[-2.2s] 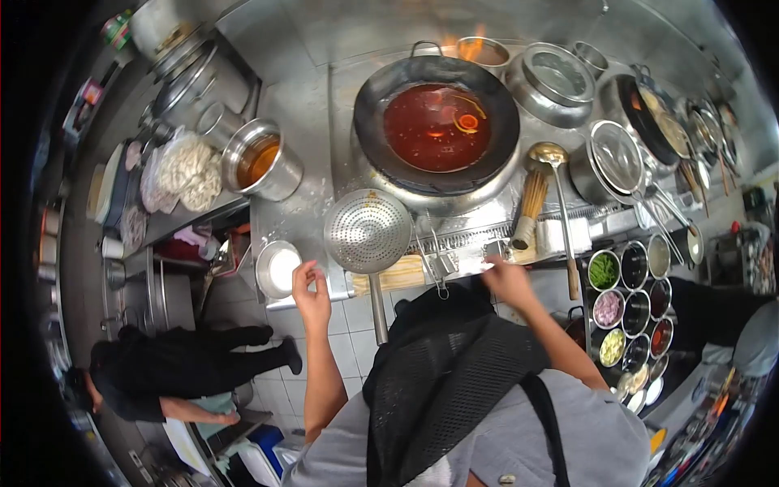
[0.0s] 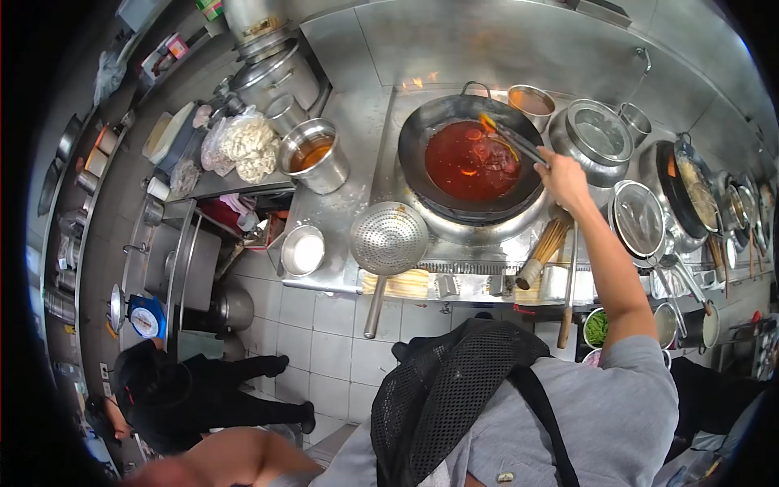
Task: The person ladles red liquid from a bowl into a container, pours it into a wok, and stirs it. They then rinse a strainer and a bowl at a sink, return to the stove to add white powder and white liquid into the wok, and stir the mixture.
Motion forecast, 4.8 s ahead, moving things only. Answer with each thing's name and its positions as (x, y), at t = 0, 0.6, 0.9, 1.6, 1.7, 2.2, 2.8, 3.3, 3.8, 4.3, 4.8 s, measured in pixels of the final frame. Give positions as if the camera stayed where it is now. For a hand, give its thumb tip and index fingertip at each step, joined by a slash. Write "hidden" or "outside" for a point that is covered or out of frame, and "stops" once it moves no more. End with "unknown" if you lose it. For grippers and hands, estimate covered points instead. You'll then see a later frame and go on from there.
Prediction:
metal tongs: hidden (452, 192) (421, 252) (493, 183) (493, 176) (443, 201) (487, 172) (497, 150) (428, 232) (516, 152) (509, 146)
green vegetable stalk: (509, 149) (509, 149) (509, 149) (509, 149) (509, 149) (509, 149) (509, 149) (509, 149) (509, 149) (498, 140) (485, 131)
large orange vegetable slice: hidden (416, 165) (394, 245) (393, 244) (393, 244) (393, 244) (393, 244) (393, 244) (393, 244) hidden hidden
orange vegetable slice: hidden hidden hidden hidden (460, 163) (396, 185) (388, 237) (388, 237) hidden hidden hidden
orange vegetable slice: hidden hidden hidden hidden hidden hidden hidden (460, 131) (377, 228) hidden hidden

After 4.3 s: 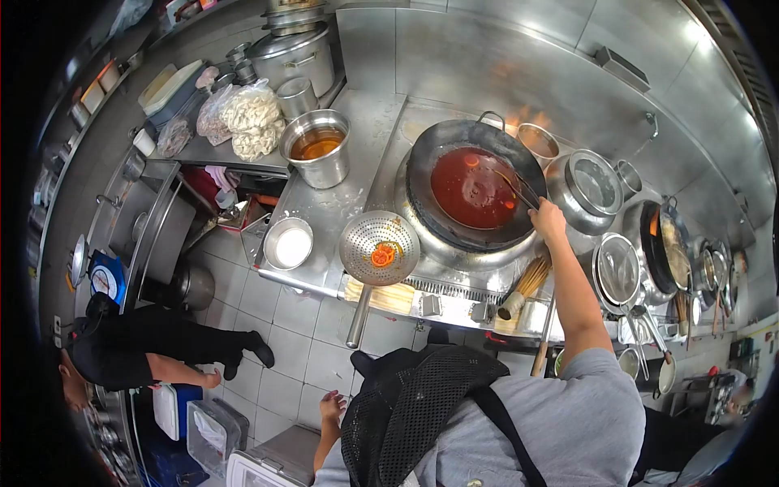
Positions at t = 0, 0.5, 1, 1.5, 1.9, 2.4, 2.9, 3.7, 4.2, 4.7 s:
metal tongs: (520, 189) (517, 182) (427, 244) (468, 211) (489, 182) (487, 167) (432, 224) (524, 215) (423, 252) (438, 297)
green vegetable stalk: (503, 172) (496, 163) (391, 226) (399, 251) stops
orange vegetable slice: (471, 161) (471, 161) (471, 161) (471, 161) (471, 161) (460, 154) (377, 256) hidden hidden hidden
small orange vegetable piece: (510, 205) (510, 205) (510, 205) (510, 205) (510, 205) (510, 205) (510, 205) (505, 195) (375, 239) hidden
left hand: (336, 392)/(338, 388) (347, 403)/(351, 403) (321, 384)/(322, 378) (336, 399)/(339, 395) (333, 401)/(334, 396) (340, 406)/(343, 402) (318, 373)/(318, 366) (333, 389)/(338, 386) (324, 390)/(326, 383) (299, 386)/(302, 382)
right hand: (529, 209)/(537, 198) (528, 200)/(533, 190) (447, 264)/(453, 245) (488, 231)/(490, 216) (501, 192)/(506, 181) (500, 181)/(503, 169) (448, 247)/(455, 227) (534, 234)/(540, 222) (434, 271)/(441, 252) (437, 320)/(444, 311)

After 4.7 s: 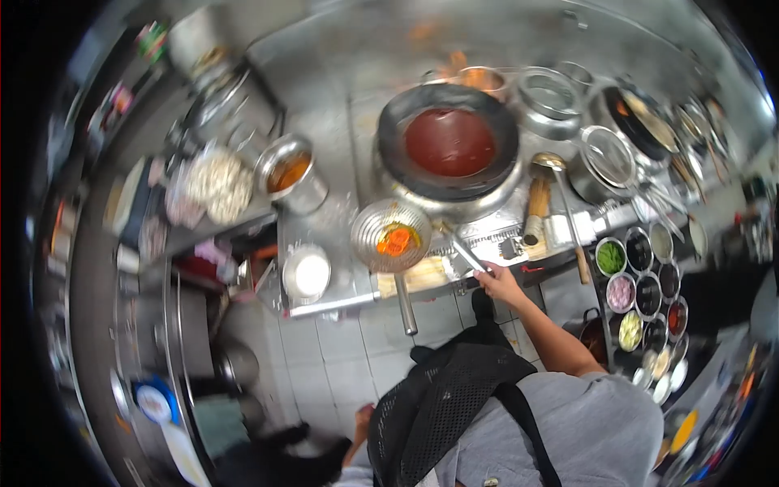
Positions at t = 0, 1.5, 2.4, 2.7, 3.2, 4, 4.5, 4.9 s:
long-handled metal ladle: (565, 205) (565, 205) (565, 205) (565, 205) (587, 158) (497, 140) (494, 150) (497, 157)
metal tongs: (465, 252) (568, 97) (493, 291) (469, 263) stops
left hand: (379, 401)/(380, 397) (433, 368)/(432, 367) (370, 353)/(372, 348) (376, 361)/(378, 358) (333, 325)/(326, 322) (489, 182)/(486, 181) (399, 279)/(391, 284) (405, 294)/(410, 292)
right hand: (476, 270)/(478, 260) (580, 104)/(584, 106) (516, 320)/(517, 308) (511, 275)/(517, 255) (575, 238)/(575, 236) (535, 186)/(530, 189) (542, 196)/(541, 181) (488, 289)/(479, 292)

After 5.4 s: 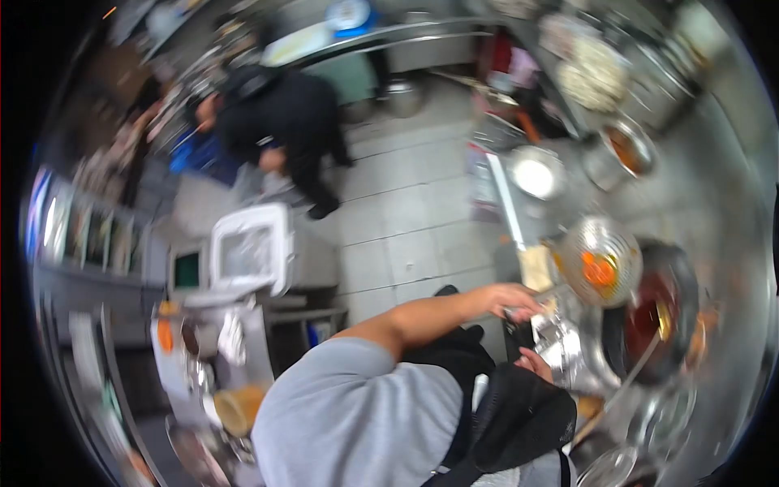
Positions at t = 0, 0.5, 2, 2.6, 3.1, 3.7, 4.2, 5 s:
perforated metal strainer: (598, 263) (399, 209) (184, 253) (186, 247) (197, 246) (187, 256) (182, 267) (485, 224)
green vegetable stalk: (516, 242) (424, 201) hidden hidden hidden hidden (208, 268) (513, 269)
left hand: (542, 307)/(547, 302) (371, 325)/(379, 301) (213, 302)/(196, 297) (216, 302)/(198, 296) (204, 313)/(189, 296) (198, 320)/(186, 308) (214, 310)/(211, 312) (408, 305)/(425, 296)
right hand: (524, 356)/(521, 347) (510, 346)/(509, 338) (435, 318)/(438, 310) (356, 333)/(347, 339) (346, 332)/(341, 337) (330, 329)/(327, 333) (333, 334)/(329, 336) (476, 391)/(460, 373)

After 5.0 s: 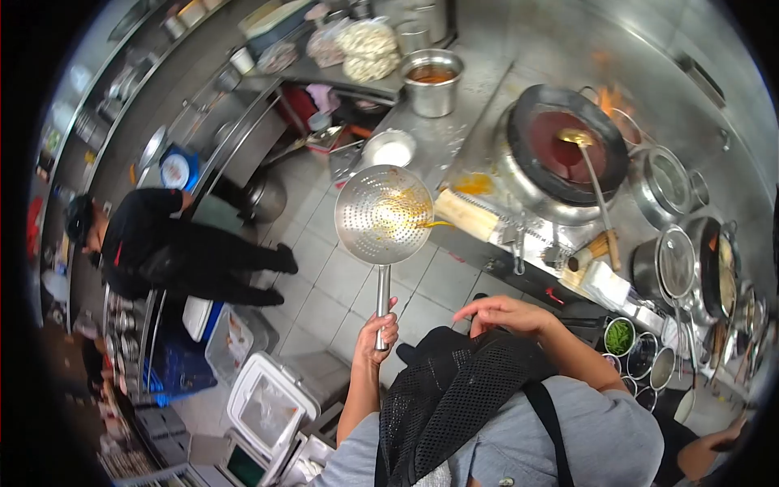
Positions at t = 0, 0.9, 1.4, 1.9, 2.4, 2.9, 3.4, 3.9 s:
metal tongs: (519, 247) (517, 270) (319, 347) (226, 428) (243, 412) (390, 310) (532, 287) (515, 243)
perforated metal strainer: (385, 217) (272, 296) (207, 425) (204, 436) (209, 458) (358, 296) (484, 182) (483, 176)
green vegetable stalk: (435, 224) (319, 279) hidden hidden hidden hidden hidden hidden
left hand: (387, 315)/(394, 300) (328, 385)/(327, 364) (271, 462)/(257, 459) (271, 471)/(258, 471) (277, 476)/(267, 478) (358, 386)/(361, 371) (464, 238)/(468, 237) (457, 221)/(464, 233)
right hand: (480, 309)/(460, 313) (509, 294)/(513, 280) (352, 350)/(349, 338) (239, 418)/(235, 411) (259, 406)/(258, 397) (416, 334)/(406, 323) (534, 314)/(536, 302) (513, 267)/(520, 257)

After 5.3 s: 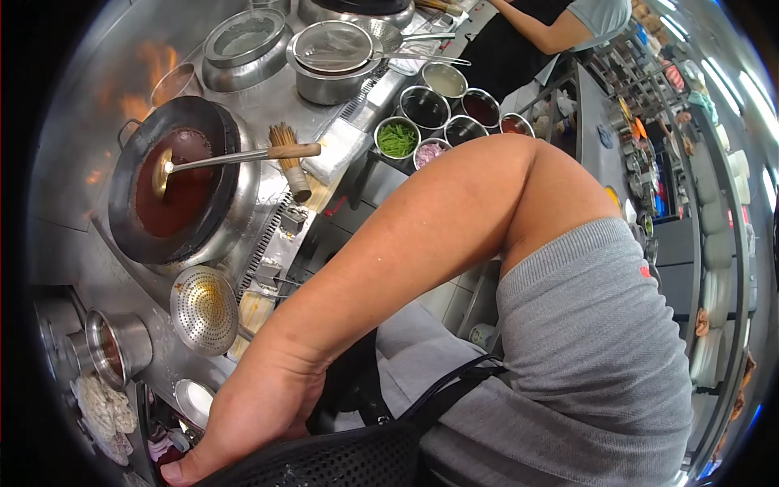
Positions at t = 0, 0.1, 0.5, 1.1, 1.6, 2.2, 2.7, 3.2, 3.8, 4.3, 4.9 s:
long-handled metal ladle: (219, 161) (219, 161) (219, 161) (196, 186) (197, 185) (197, 171) (214, 180) (214, 180) (214, 180) (205, 182) (202, 171)
left hand: (232, 473)/(233, 466) (226, 472)/(227, 466) outside outside outside unknown
right hand: (176, 476)/outside (173, 477)/outside (183, 308)/(203, 306) (210, 198)/(214, 210) (219, 199)/(223, 209) (256, 184)/(250, 170) (213, 271)/(214, 273) (235, 339)/(277, 363) (248, 277)/(270, 353) (268, 188)/(249, 156) (248, 194)/(250, 200)

